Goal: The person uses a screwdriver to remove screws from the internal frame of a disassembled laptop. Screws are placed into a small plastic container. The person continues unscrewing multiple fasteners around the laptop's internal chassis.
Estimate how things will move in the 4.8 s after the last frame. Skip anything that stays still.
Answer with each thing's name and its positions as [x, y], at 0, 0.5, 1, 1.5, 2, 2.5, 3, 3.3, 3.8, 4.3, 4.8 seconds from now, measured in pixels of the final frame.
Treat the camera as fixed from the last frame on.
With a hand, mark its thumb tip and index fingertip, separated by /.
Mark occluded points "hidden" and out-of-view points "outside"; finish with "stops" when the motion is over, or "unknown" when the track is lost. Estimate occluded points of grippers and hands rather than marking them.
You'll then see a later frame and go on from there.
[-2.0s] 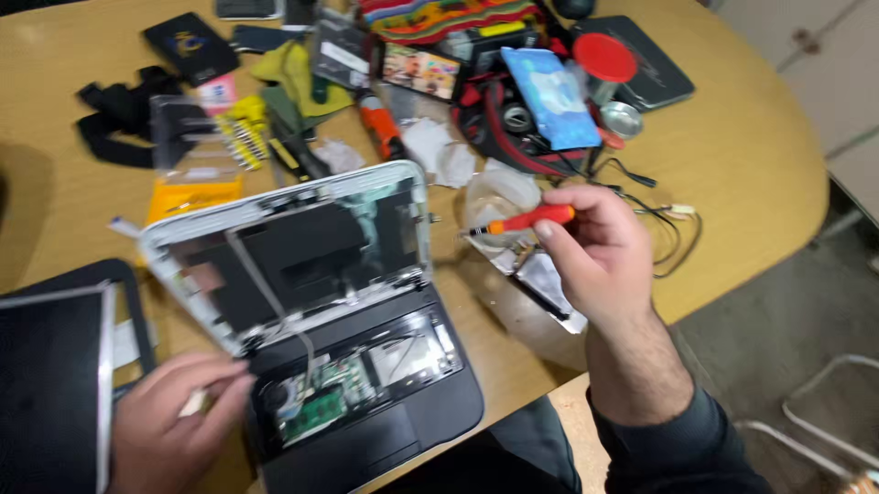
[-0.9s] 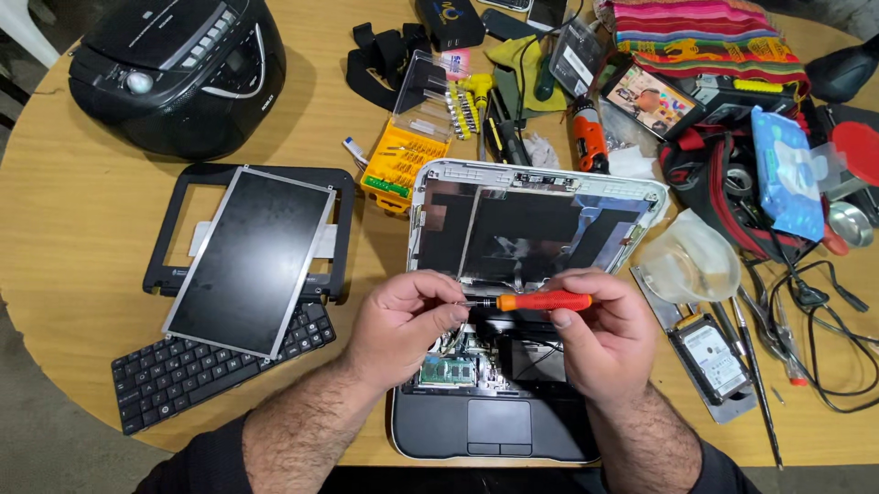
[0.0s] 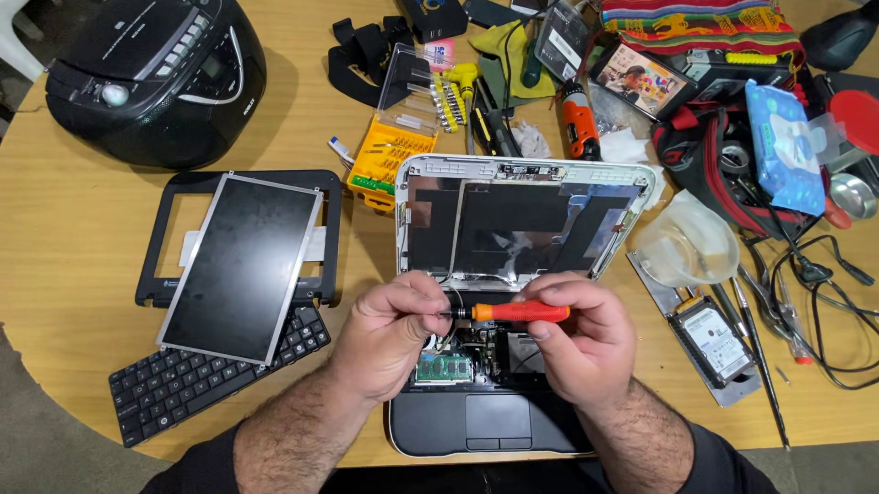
red and orange screwdriver: [510, 313] [505, 315] [487, 330] [490, 337] [509, 323] [445, 364] [409, 370] [398, 374] [390, 376] [400, 374] [396, 382]
left hand: [437, 320]/[439, 309] [432, 325]/[428, 311] [420, 336]/[415, 324] [424, 347]/[418, 333] [451, 341]/[445, 297] [390, 331]/[398, 328] [372, 346]/[394, 344] [377, 354]/[391, 349] [398, 416]/[395, 362] [402, 382]/[415, 377] [402, 374]/[405, 379]
right hand: [532, 324]/[546, 299] [531, 329]/[546, 306] [511, 351]/[533, 335] [514, 359]/[530, 330] [538, 342]/[548, 313] [456, 376]/[452, 346] [417, 384]/[411, 355] [405, 390]/[396, 360] [388, 394]/[385, 358] [382, 391]/[379, 366] [382, 384]/[358, 377]

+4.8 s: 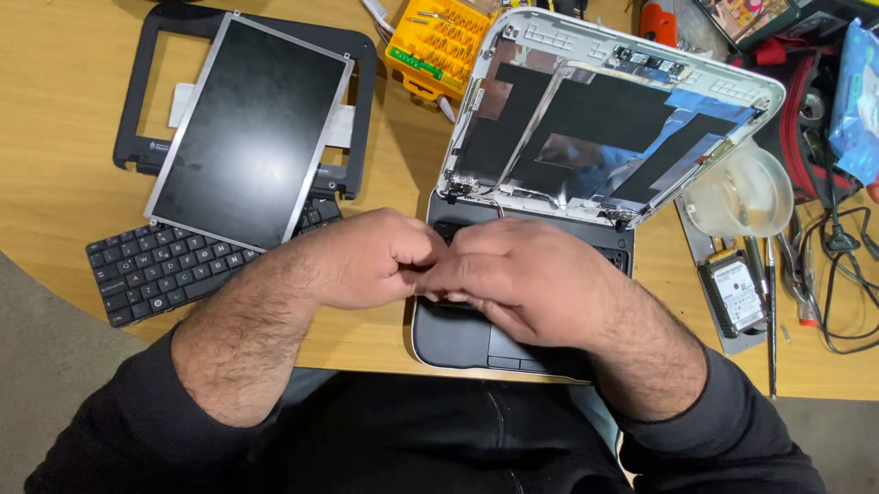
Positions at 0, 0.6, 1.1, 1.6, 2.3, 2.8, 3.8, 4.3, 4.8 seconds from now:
red and orange screwdriver: [442, 292] hidden hidden [441, 307] [442, 289] [427, 314] [424, 311] outside [852, 189]
left hand: [438, 286]/[439, 291] [433, 280]/[440, 289] [457, 309]/[426, 278] [456, 327]/[425, 293] [436, 298]/[423, 287] [453, 331]/[431, 295] [451, 336]/[431, 293] [440, 312]/[447, 271] [454, 286]/[472, 256]
right hand: [445, 292]/[416, 281] [458, 308]/[419, 282] [429, 314]/[446, 290] [442, 333]/[442, 303] [441, 317]/[454, 282] [426, 327]/[412, 299] [429, 330]/[420, 305] outside outside

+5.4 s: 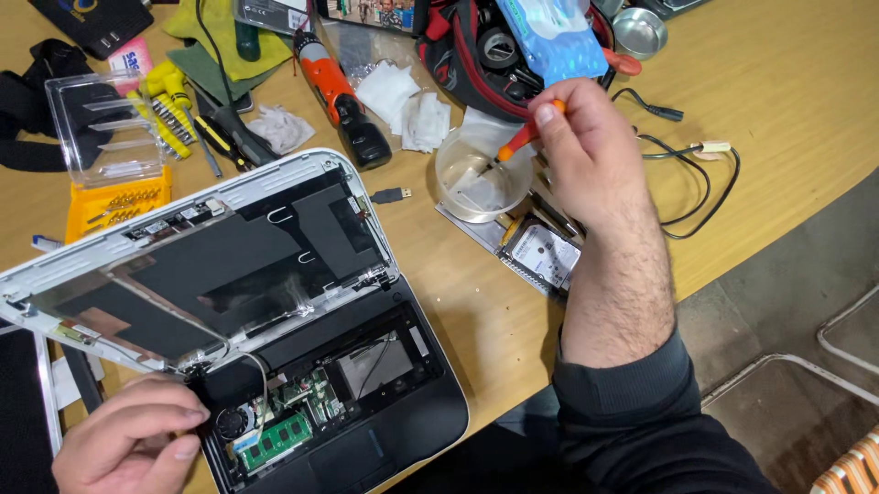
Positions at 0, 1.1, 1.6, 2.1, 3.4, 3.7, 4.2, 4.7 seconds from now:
red and orange screwdriver: [521, 139] [474, 162] [460, 166] [481, 160] [289, 345] [254, 359] [245, 364] [256, 375]
small clear plastic container: [483, 174] [462, 204] [452, 205] stops
left hand: [199, 425]/[202, 415] [205, 427]/[209, 415] [205, 436]/[206, 424] [209, 446]/[203, 437] [216, 453]/[199, 393] [206, 455]/[195, 405] [207, 416]/[205, 394] [206, 409]/[224, 400]
right hand: [545, 109]/[536, 112] [480, 161]/[475, 144] [463, 164]/[461, 155] [490, 151]/[489, 136] [322, 334]/[318, 282] [285, 346]/[276, 308] [266, 356]/[259, 326] [266, 389]/[250, 355]

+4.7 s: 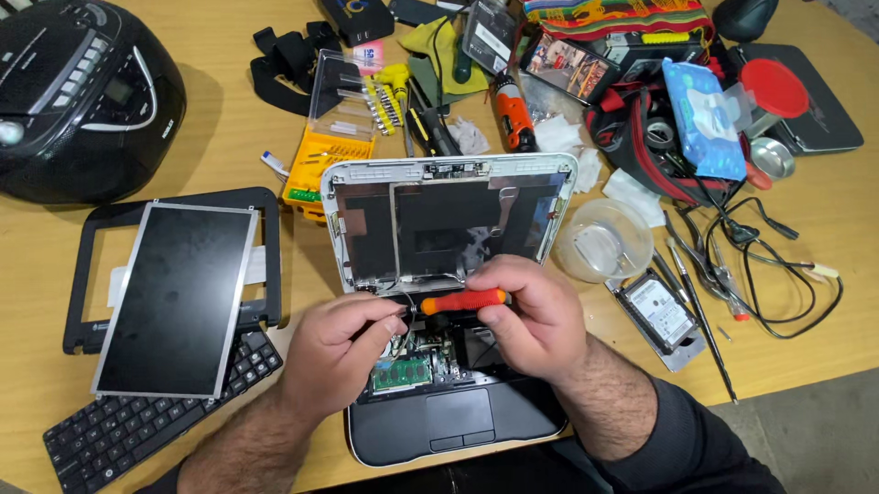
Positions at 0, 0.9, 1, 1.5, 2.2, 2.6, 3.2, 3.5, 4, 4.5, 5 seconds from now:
red and orange screwdriver: [456, 302] [447, 319] [448, 320] [464, 317] [462, 324] [460, 329] [460, 326] [470, 319] [725, 276] [597, 290] [564, 291]
left hand: [395, 318]/[405, 318] [398, 326]/[411, 336] [398, 326]/[411, 339] [393, 328]/[410, 329] [395, 328]/[408, 329] [395, 328]/[408, 328] [396, 328]/[408, 319] [400, 336]/[405, 308] [354, 282]/[344, 270] [347, 297]/[339, 275] [343, 297]/[334, 272]
right hand: [486, 309]/[471, 282] [463, 327]/[453, 302] [467, 330]/[453, 304] [502, 328]/[486, 299] [502, 346]/[485, 313] [494, 354]/[482, 316] [481, 350]/[481, 314] [499, 344]/[494, 307] [781, 293]/[783, 263] [600, 303]/[596, 272] [559, 301]/[555, 272]

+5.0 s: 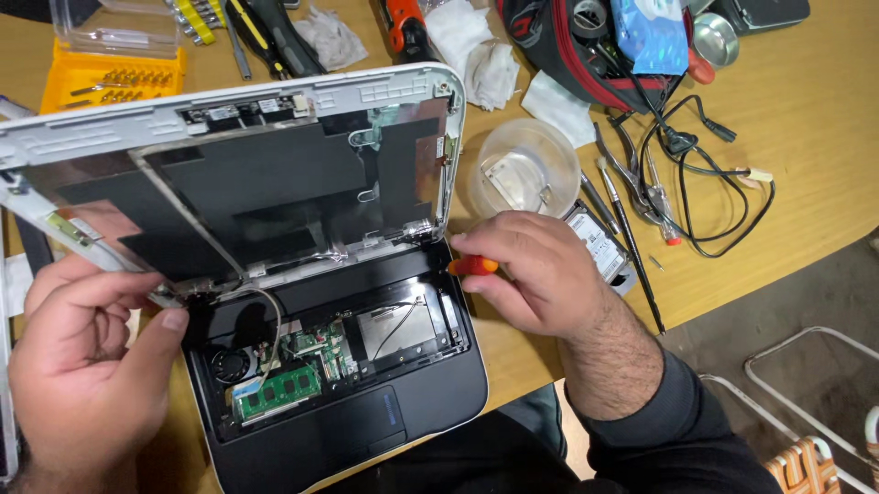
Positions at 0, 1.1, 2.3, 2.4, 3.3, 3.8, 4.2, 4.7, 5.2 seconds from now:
red and orange screwdriver: [471, 266] [463, 268] [465, 267] [465, 274] [461, 264] [462, 258] [458, 263] [457, 278] [458, 265]
left hand: [176, 308]/[147, 278] [443, 327]/[423, 241] [454, 274]/[446, 268] [459, 271]/[468, 251] [471, 299]/[460, 245] [447, 278]/[460, 243] [443, 269]/[456, 263] [463, 279]/[472, 258] [460, 277]/[446, 260]
right hand: [465, 281]/[458, 242] [441, 294]/[449, 260] [437, 306]/[457, 264] [469, 285]/[445, 267] [451, 287]/[453, 257] [447, 283]/[459, 249] [452, 280]/[441, 255] [465, 288]/[426, 263] [437, 299]/[443, 257]

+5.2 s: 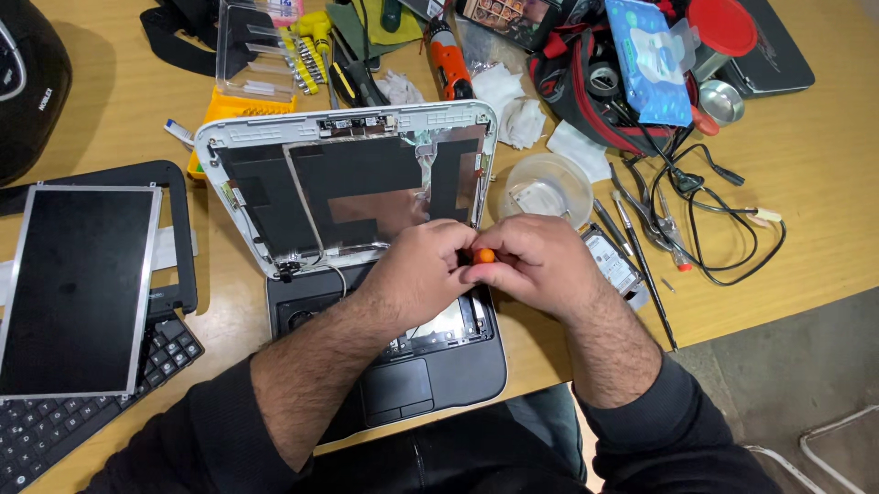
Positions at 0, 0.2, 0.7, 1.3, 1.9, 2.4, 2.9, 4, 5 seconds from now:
red and orange screwdriver: [483, 257] [479, 260] [486, 256] [482, 259] [482, 256] [483, 262] [507, 251] [606, 176] [598, 191]
left hand: [484, 270]/[474, 257] [483, 270]/[472, 254] [475, 276]/[477, 254] [472, 272]/[476, 249] [346, 244]/[349, 228] [267, 226]/[253, 225] [330, 268]/[325, 263] [197, 230]/[209, 215] [258, 291]/[239, 272]
right hand: [465, 276]/[472, 246] [467, 272]/[455, 249] [473, 272]/[474, 249] [480, 264]/[466, 248] [477, 267]/[475, 251] [480, 271]/[479, 255] [514, 257]/[504, 242] [634, 175]/[630, 162] [618, 184]/[619, 177]

